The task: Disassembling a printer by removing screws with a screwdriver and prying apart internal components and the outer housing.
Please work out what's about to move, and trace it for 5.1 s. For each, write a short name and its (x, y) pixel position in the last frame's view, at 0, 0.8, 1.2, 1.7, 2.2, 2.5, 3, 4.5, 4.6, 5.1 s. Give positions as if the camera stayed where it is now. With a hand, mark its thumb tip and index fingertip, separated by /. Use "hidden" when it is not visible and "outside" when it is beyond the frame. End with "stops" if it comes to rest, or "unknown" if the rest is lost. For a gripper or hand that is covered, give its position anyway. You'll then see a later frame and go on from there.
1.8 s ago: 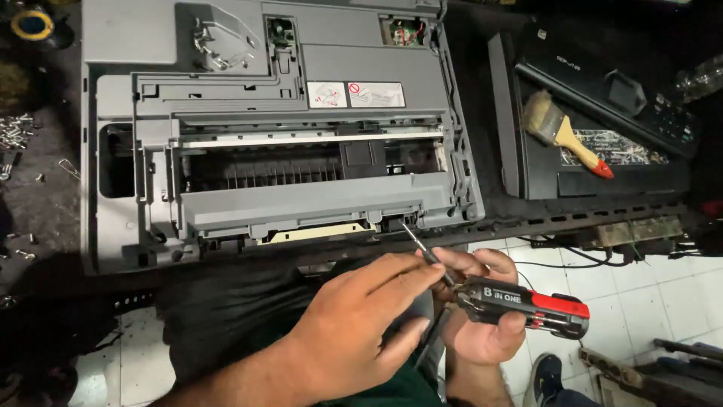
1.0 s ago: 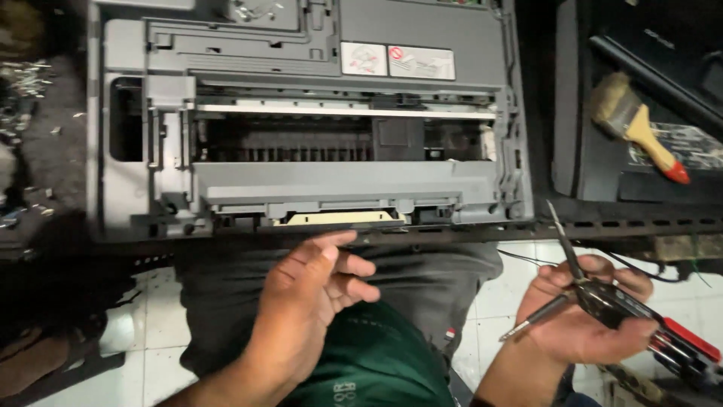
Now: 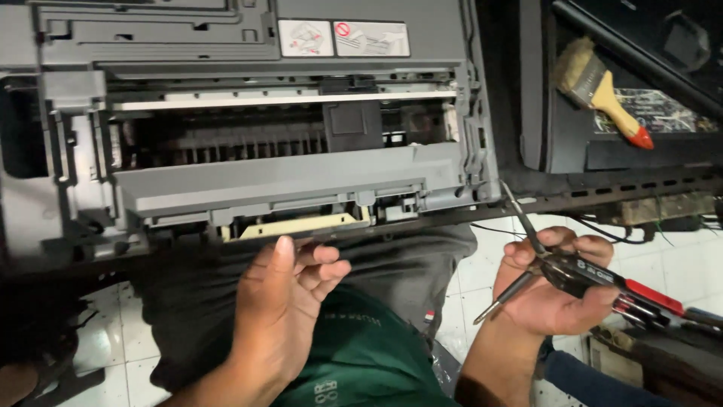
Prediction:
red and black multi-bit screwdriver: (599, 285) (574, 314) (348, 284) (94, 189) (84, 197) (54, 212) outside (27, 221) (12, 236) (0, 231)
cream and black paper guide cover: (296, 227) (298, 246) (285, 252) (258, 264) (240, 277) (240, 278) (256, 268) (259, 265) (259, 271) (253, 272)
left hand: (282, 245)/(311, 249) (213, 300)/(204, 294) (205, 284)/(201, 255) (187, 284)/(175, 259) (174, 304)/(165, 265) (174, 303)/(164, 265) (168, 267)/(188, 272) (179, 262)/(205, 242) (185, 259)/(182, 289) (183, 259)/(171, 296)
right hand: (610, 292)/(582, 248) (536, 328)/(517, 265) (272, 323)/(274, 260) (76, 281)/(82, 263) (62, 280)/(75, 253) (51, 289)/(37, 259) (5, 305)/(53, 291) (29, 292)/(24, 267) (18, 305)/(32, 296) (31, 289)/(45, 291)

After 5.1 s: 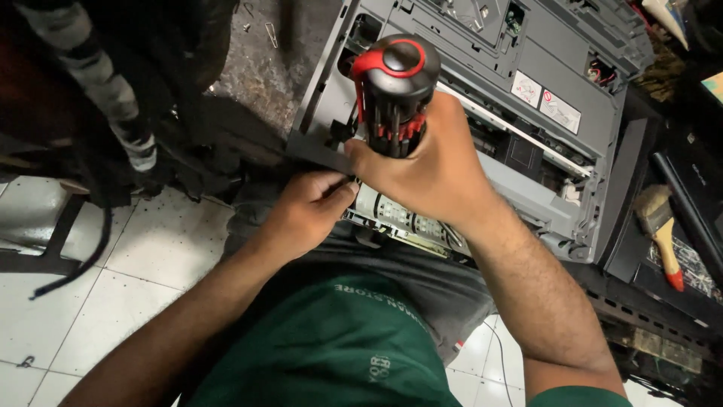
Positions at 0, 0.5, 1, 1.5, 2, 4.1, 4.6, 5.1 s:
red and black multi-bit screwdriver: (395, 102) (393, 96) (375, 81) (369, 77) (466, 72) outside outside (703, 404)
cream and black paper guide cover: (407, 223) (404, 222) (408, 220) (409, 220) (418, 228) (687, 178) (700, 184) (717, 191)
left hand: (356, 188)/(334, 210) (355, 188)/(333, 210) (355, 187)/(330, 208) (355, 190)/(333, 210) (354, 201)/(360, 205) outside unknown
right hand: (355, 146)/(391, 150) (353, 146)/(394, 148) (350, 143)/(395, 138) (346, 141)/(393, 134) (396, 133)/(417, 99) outside/(649, 405) outside/(674, 388) outside/(688, 383)

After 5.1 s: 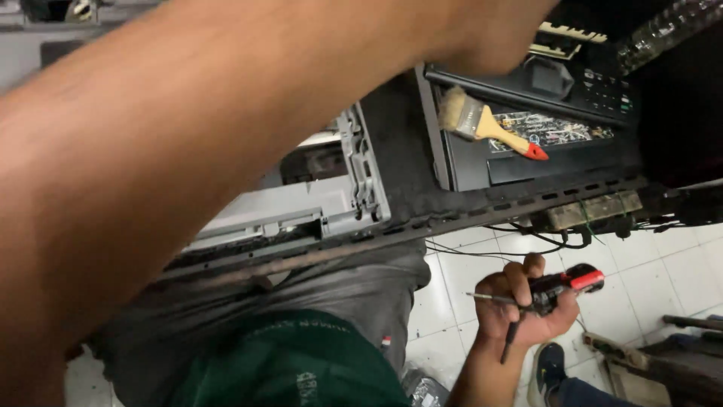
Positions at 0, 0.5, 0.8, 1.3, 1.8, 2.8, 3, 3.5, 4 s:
red and black multi-bit screwdriver: (556, 288) (550, 273) (507, 229) (409, 206) (423, 209) (390, 225) (387, 226) (394, 230) (403, 239)
gray printer outer housing: (294, 181) (294, 181) (294, 181) (170, 133) (216, 142) (168, 130) (166, 129) (172, 119) (181, 134)
left hand: (498, 30)/(502, 53) (115, 268)/(126, 235) outside outside (29, 237)/(7, 164) outside outside outside (6, 222)/(12, 187)
right hand: (568, 295)/(535, 274) (552, 280)/(515, 247) (491, 243)/(464, 221) (368, 228)/(376, 169) (381, 219)/(403, 167) (344, 244)/(374, 164) (341, 243)/(375, 163) (347, 242)/(384, 166) (357, 249)/(393, 177)

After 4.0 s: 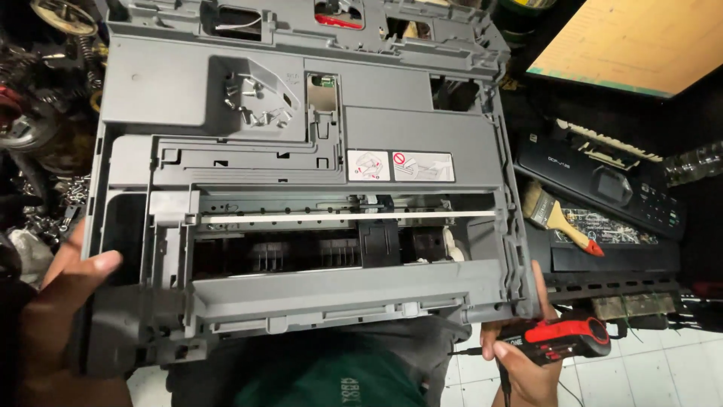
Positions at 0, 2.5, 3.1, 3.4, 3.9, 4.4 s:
gray printer outer housing: (311, 172) (333, 141) (326, 187) (443, 201) (684, 303) (722, 361)
right hand: (495, 338)/(539, 264) (482, 223)/(465, 208) (524, 185)/(514, 151) outside/(720, 78) outside outside

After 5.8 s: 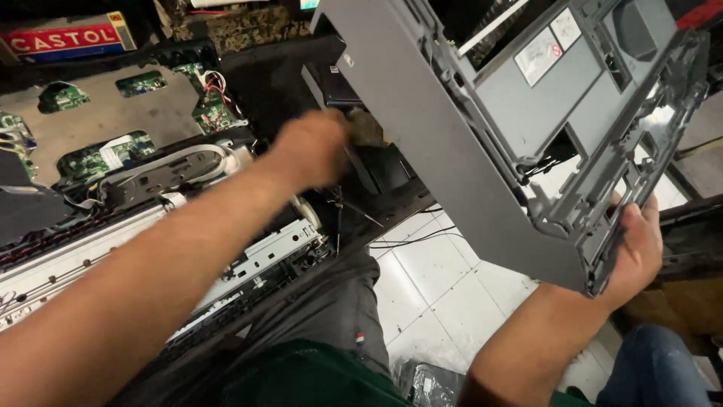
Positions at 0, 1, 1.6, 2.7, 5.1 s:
gray printer outer housing: (537, 113) (528, 74) (454, 67) (415, 76) (374, 97)
wooden paintbrush with red tip: (368, 129) (356, 143) (84, 177) (113, 295) outside
left hand: (333, 156)/(338, 146) (342, 155)/(345, 144) (95, 225)/(107, 167) (134, 328)/(150, 278) outside
right hand: (627, 210)/(639, 185) (588, 186)/(611, 162) (483, 166)/(522, 154) (436, 165)/(475, 168) (448, 182)/(457, 169)

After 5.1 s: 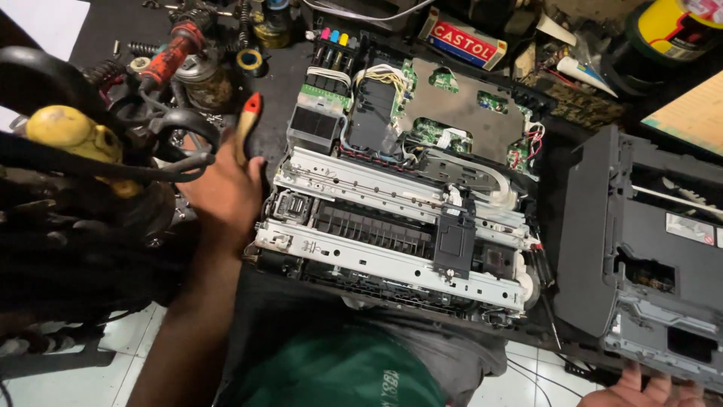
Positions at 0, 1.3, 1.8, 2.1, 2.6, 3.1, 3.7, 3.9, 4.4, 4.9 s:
red and black multi-bit screwdriver: (542, 269) (542, 269) (536, 266) (560, 291) (554, 323) (469, 248) (502, 290) (485, 256) (477, 242) (469, 232)
gray printer outer housing: (672, 249) outside stops
wooden paintbrush with red tip: (239, 141) hidden hidden hidden hidden (261, 156) stops
left hand: (260, 159)/(232, 125) (266, 236)/(270, 186) unknown
right hand: (683, 385)/(694, 378) (539, 326)/(556, 293) (534, 316)/(542, 304) (566, 352)/(568, 339) outside/(588, 388) (540, 368)/(566, 356) (533, 311)/(599, 275) (486, 342)/(550, 300) (456, 336)/(493, 287) (462, 339)/(501, 292)

